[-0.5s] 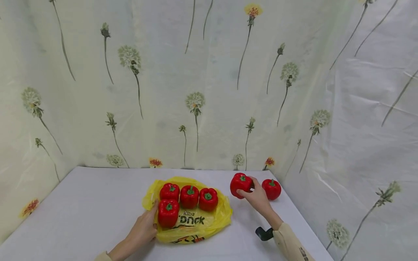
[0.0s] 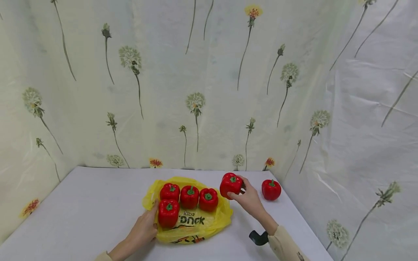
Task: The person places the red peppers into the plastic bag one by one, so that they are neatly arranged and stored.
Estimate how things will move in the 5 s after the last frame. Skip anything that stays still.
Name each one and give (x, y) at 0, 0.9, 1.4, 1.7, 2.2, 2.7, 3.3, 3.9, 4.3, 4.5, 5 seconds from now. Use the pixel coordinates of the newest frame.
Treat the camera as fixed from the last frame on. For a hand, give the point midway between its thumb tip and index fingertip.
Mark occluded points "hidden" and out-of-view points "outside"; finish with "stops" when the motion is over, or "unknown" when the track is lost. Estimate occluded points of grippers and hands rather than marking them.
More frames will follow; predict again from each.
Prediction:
red bell pepper: (231, 186) (207, 199) (194, 210) (191, 214) (189, 213) stops
right hand: (240, 182) (216, 196) (204, 205) (200, 209) (199, 210) (197, 211) (203, 215) (213, 210) (221, 201) (228, 195) (247, 185)

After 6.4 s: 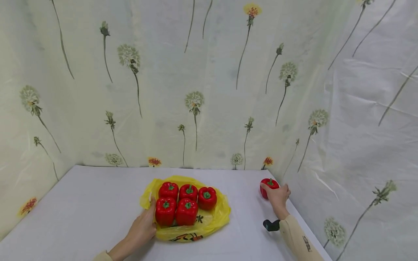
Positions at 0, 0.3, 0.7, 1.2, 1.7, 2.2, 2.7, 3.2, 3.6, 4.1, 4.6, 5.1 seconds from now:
red bell pepper: (269, 188) (269, 188) (270, 188) (270, 189) (269, 191) (267, 191) (263, 189) (253, 188) (244, 187) (226, 195) (217, 201) (208, 211)
right hand: (281, 182) (280, 183) (278, 186) (277, 187) (278, 188) (277, 189) (273, 187) (264, 185) (255, 184) (236, 191) (227, 196) (218, 206)

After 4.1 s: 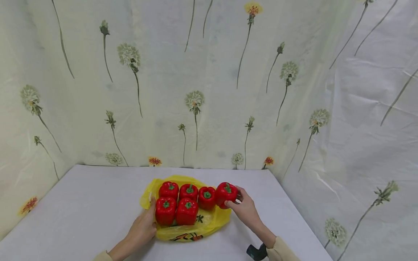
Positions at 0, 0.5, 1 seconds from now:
red bell pepper: (226, 195) (217, 200) (208, 210)
right hand: (237, 191) (227, 196) (218, 205)

